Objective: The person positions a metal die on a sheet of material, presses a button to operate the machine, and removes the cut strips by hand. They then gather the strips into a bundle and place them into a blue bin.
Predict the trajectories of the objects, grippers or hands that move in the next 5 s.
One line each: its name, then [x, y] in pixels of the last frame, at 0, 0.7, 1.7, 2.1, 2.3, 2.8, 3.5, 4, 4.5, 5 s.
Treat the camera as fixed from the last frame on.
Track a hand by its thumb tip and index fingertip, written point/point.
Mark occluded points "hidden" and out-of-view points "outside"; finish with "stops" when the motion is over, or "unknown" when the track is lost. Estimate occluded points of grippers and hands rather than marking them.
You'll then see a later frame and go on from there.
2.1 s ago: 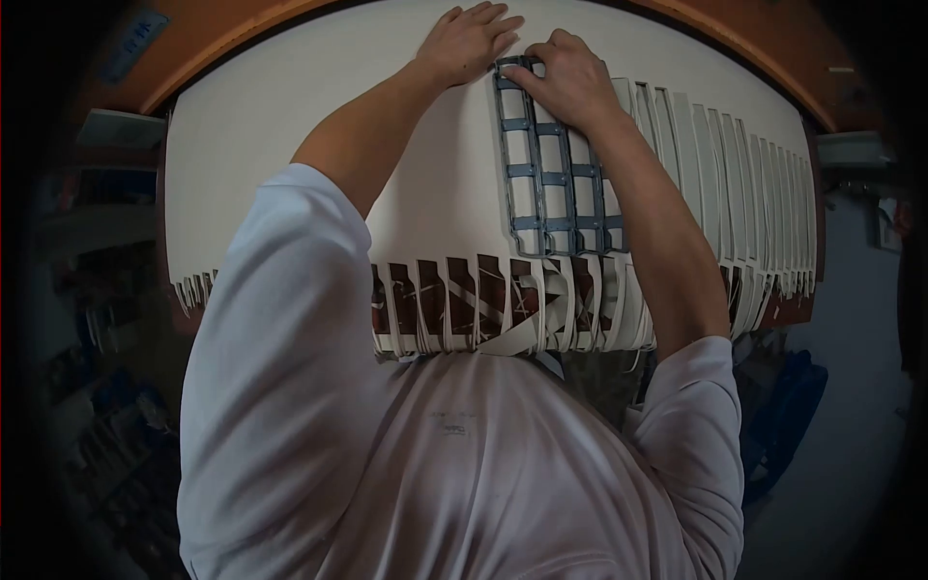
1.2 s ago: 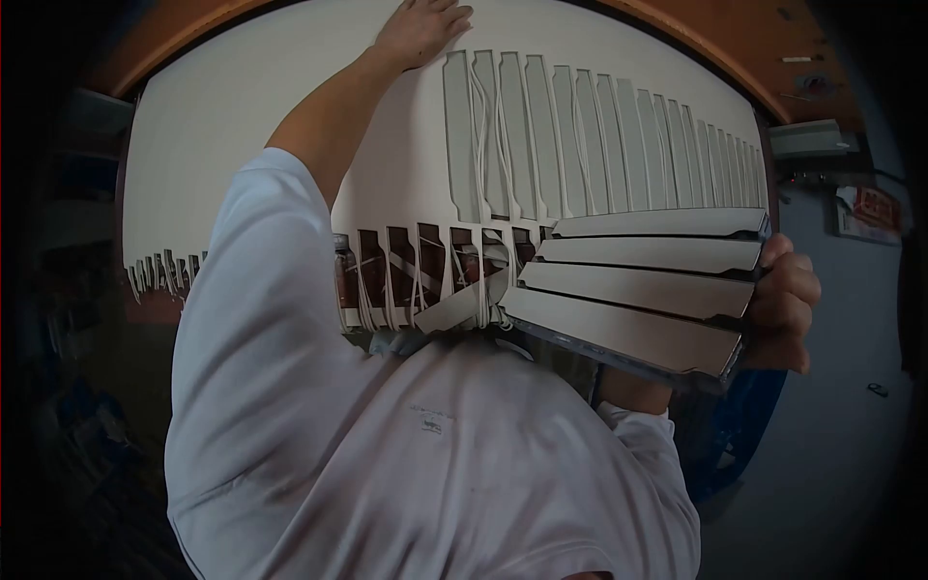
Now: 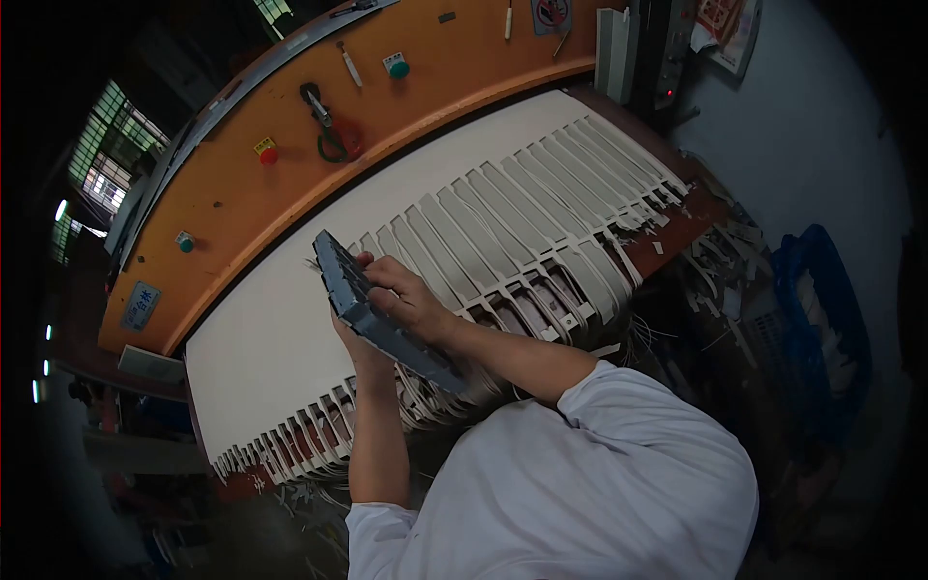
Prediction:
blue-grey metal cutting die: [380, 315] [394, 297] [397, 288] [410, 279] [408, 278] [379, 299] [385, 297] [369, 305] [365, 298] [436, 271]
bundle of white cut strips: hidden [348, 316] [343, 317] [323, 339] [337, 328] [338, 326] [328, 353] [319, 343] [309, 366] [282, 404]
left hand: [360, 283]/[357, 262] [343, 297]/[343, 286] [339, 303]/[339, 290] [320, 330]/[325, 305] [349, 346]/[347, 294] [339, 322]/[347, 297] [323, 337]/[327, 336] [315, 324]/[327, 315] [299, 342]/[306, 334] [235, 388]/[253, 371]
right hand: [369, 300]/[356, 282] [367, 279]/[358, 255] [367, 284]/[354, 290] [377, 280]/[370, 268] [378, 281]/[374, 267] [344, 347]/[350, 308] [352, 330]/[354, 307] [335, 337]/[337, 318] [328, 336]/[330, 320] [387, 305]/[392, 290]

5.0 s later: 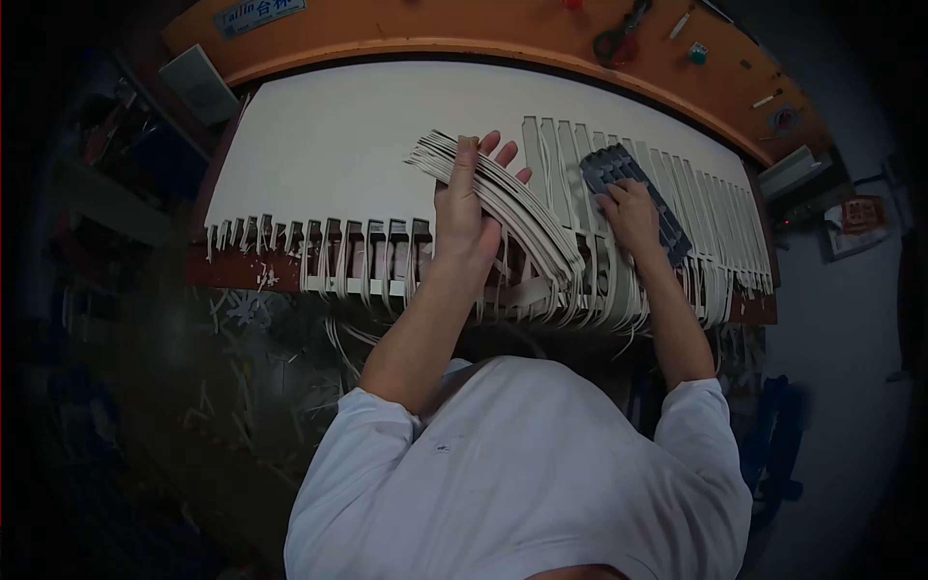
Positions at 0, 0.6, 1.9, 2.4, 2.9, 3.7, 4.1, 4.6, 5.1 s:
blue-grey metal cutting die: [635, 203] [629, 215] [629, 215] [629, 215] [623, 210] [601, 192] [490, 167] stops
bundle of white cut strips: [505, 200] [636, 263] hidden hidden hidden hidden hidden hidden hidden
left hand: [462, 137]/[481, 140] [638, 234]/[631, 216] [635, 278]/[624, 247] [511, 270]/[505, 237] [466, 262]/[465, 225] [461, 260]/[451, 219] [437, 256]/[429, 217] [445, 222]/[445, 182] [450, 223]/[451, 186]
right hand: [601, 196]/[610, 188] [623, 321]/[641, 282] [626, 424]/[623, 424] [687, 345]/[684, 333] [641, 216]/[660, 187] [610, 187]/[642, 161] [488, 155]/[530, 138] [490, 148]/[529, 131] [520, 174]/[531, 151]

